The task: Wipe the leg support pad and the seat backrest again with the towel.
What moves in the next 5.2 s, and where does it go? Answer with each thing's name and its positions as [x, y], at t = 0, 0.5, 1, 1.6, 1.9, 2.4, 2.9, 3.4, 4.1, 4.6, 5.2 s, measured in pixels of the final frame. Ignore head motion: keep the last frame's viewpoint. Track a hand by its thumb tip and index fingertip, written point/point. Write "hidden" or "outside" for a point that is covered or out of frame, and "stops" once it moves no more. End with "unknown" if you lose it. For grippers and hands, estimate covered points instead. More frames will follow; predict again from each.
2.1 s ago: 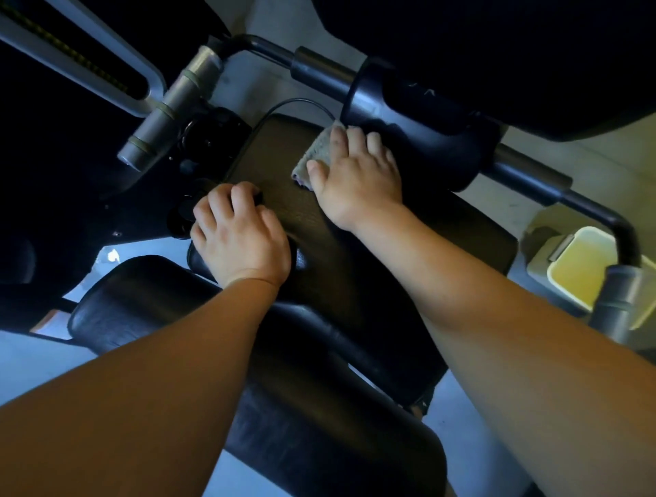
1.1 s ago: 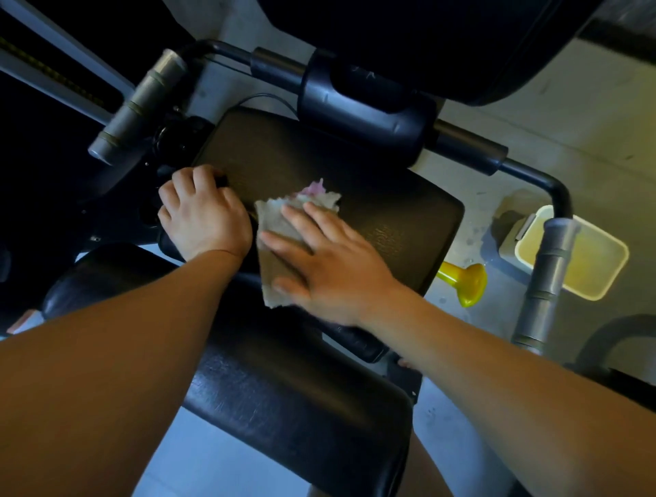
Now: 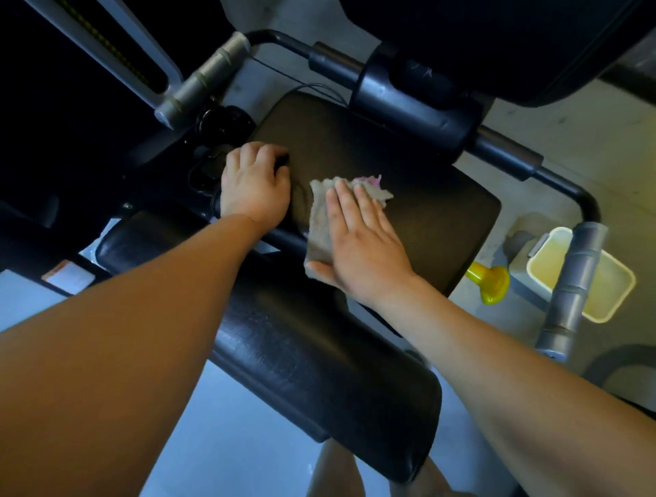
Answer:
small gray towel: [333, 210] [268, 158] [285, 195] [401, 279] [442, 264] [378, 209] [408, 153] [381, 129] [350, 117] [433, 157] [486, 214]
left hand: [280, 167]/[282, 151] [195, 188]/[211, 168] [233, 199]/[247, 184] [338, 205]/[339, 181] [342, 213]/[336, 188] [326, 199]/[329, 180] [346, 172]/[340, 156] [382, 201]/[347, 139] [380, 203]/[348, 142] [382, 204]/[351, 143] [379, 205]/[354, 144]
right hand: [306, 262]/[335, 188] [230, 212]/[261, 140] [276, 241]/[259, 183] [397, 335]/[395, 271] [415, 306]/[434, 237] [348, 249]/[350, 201] [398, 163]/[410, 135] [386, 125]/[392, 124] [349, 115]/[362, 107] [443, 158]/[446, 167] [495, 217]/[474, 221]

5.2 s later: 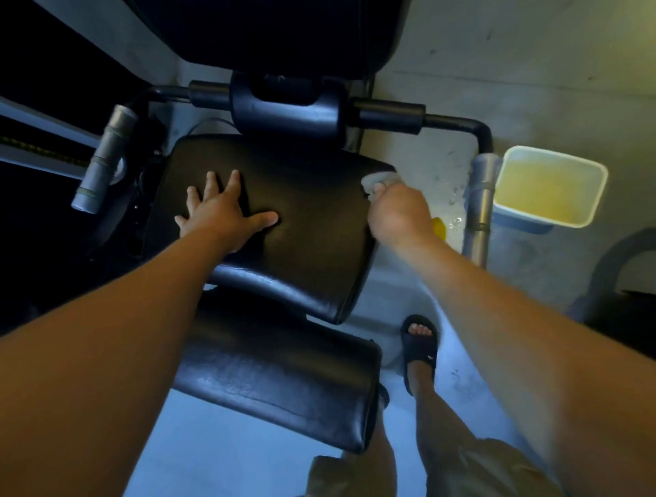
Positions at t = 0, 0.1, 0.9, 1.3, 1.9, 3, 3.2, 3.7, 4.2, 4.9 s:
small gray towel: [377, 183] [375, 201] [360, 228] [358, 183] [241, 181] [144, 194] [144, 187] [146, 169] [157, 179] [155, 203]
left hand: [274, 215]/[235, 168] [273, 215]/[234, 171] [273, 217]/[245, 185] [271, 215]/[244, 186] [145, 236]/[148, 222] [76, 190]/[65, 177] [94, 179]/[70, 165] [103, 179]/[90, 173] [109, 178]/[94, 175] [109, 176]/[92, 173]
right hand: [383, 185]/[373, 192] [378, 201]/[367, 213] [359, 220]/[368, 232] [336, 217]/[348, 181] [213, 201]/[239, 164] [135, 231]/[146, 213] [140, 206]/[153, 201] [145, 191]/[168, 197] [145, 165]/[171, 173] [135, 183]/[165, 189]

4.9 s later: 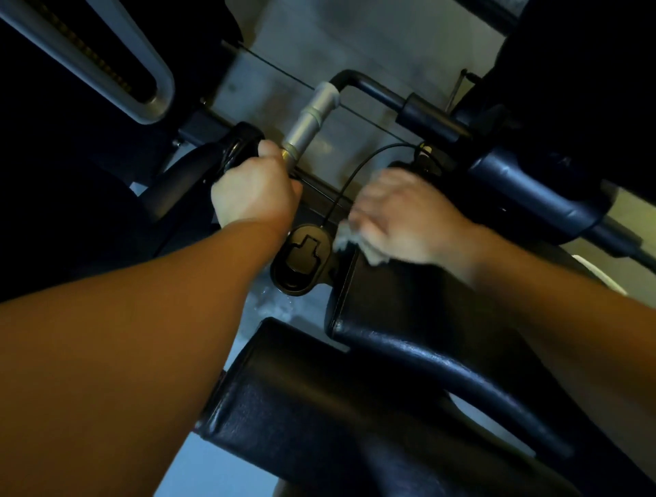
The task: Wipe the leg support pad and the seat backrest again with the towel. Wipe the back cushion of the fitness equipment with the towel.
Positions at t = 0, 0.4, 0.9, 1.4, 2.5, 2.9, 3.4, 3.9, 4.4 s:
small gray towel: [356, 241] [350, 267] [453, 348] [595, 398] hidden hidden hidden hidden hidden
left hand: [288, 176]/[265, 161] [289, 178]/[265, 158] [394, 269]/[377, 231] [543, 383]/[548, 350] unknown
right hand: [352, 212]/[362, 223] [332, 290]/[328, 284] [454, 395]/[442, 349] [618, 428]/[607, 394] unknown

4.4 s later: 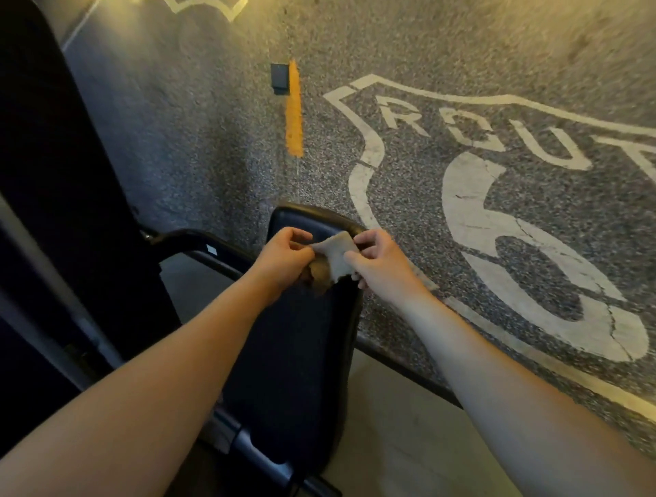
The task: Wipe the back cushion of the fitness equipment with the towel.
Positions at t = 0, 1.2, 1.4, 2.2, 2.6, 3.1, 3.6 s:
small gray towel: [331, 258] [318, 208] [334, 232] [315, 232] [271, 222] [284, 230] [301, 234]
left hand: [312, 252]/[312, 244] [312, 213]/[314, 209] [325, 226]/[331, 209] [319, 256]/[310, 227] [267, 222]/[267, 223] [284, 236]/[267, 221] [316, 263]/[301, 231]
right hand: [347, 253]/[354, 244] [356, 208]/[351, 210] stops

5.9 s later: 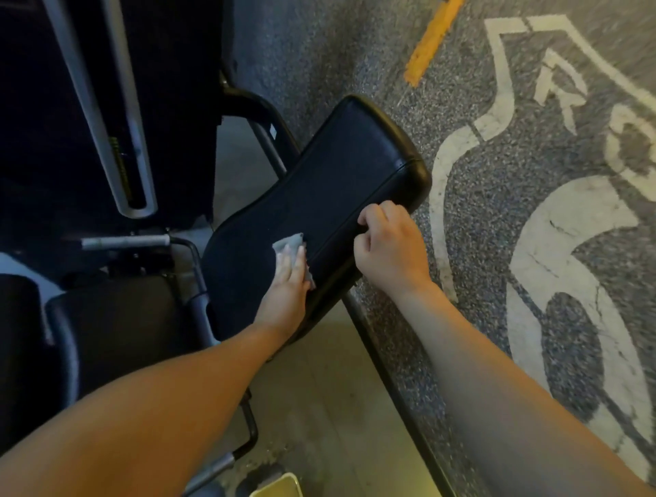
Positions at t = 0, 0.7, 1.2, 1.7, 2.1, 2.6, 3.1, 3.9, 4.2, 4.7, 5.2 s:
small gray towel: [292, 251] [324, 263] [386, 221] [310, 300] [327, 270] [313, 290] [268, 350] [305, 158] [332, 186] [333, 191] [319, 181]
left hand: [303, 280]/[300, 244] [310, 287]/[327, 266] [367, 210]/[370, 209] [293, 296]/[297, 298] [303, 266]/[309, 265] [289, 288]/[293, 288] [243, 346]/[249, 346] [300, 150]/[292, 166] [340, 202]/[340, 207] [341, 221]/[338, 192] [325, 204]/[315, 177]
right hand: [370, 236]/[366, 225] [336, 262]/[333, 245] [405, 229]/[407, 232] [323, 309]/[322, 305] [340, 279]/[342, 279] [326, 301]/[330, 306] [286, 346]/[283, 356] [364, 211]/[358, 213] [364, 194]/[362, 193] [352, 169]/[356, 178] [348, 167]/[355, 177]

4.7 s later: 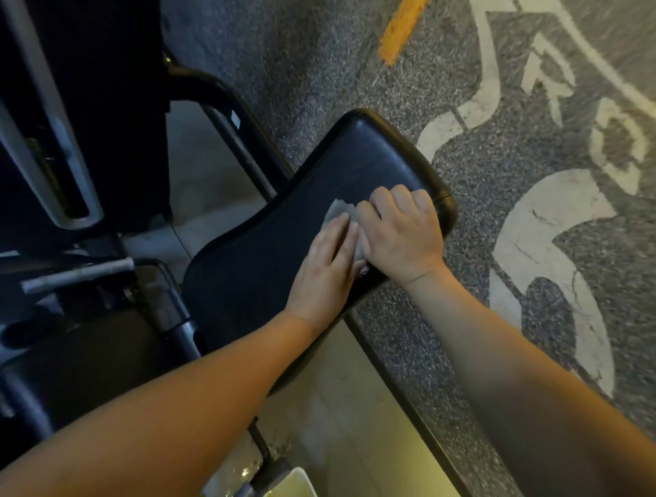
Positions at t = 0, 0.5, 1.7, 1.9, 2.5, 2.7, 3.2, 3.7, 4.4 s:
small gray towel: [346, 225] [325, 211] [359, 135] [330, 163] [235, 244] [272, 234] [253, 277] [279, 297] [263, 299]
left hand: [360, 261]/[350, 225] [335, 237]/[319, 206] [356, 161]/[359, 120] [327, 189]/[329, 156] [249, 256]/[237, 233] [287, 251]/[277, 222] [262, 299]/[259, 269] [285, 322]/[289, 290] [276, 311]/[265, 283]
right hand: [372, 207]/[376, 215] [371, 208]/[377, 216] [359, 213]/[366, 218] [360, 212]/[366, 220] [359, 211]/[366, 220] [359, 213]/[366, 220] [359, 216]/[366, 222] [311, 265]/[319, 266] [310, 269]/[322, 264]

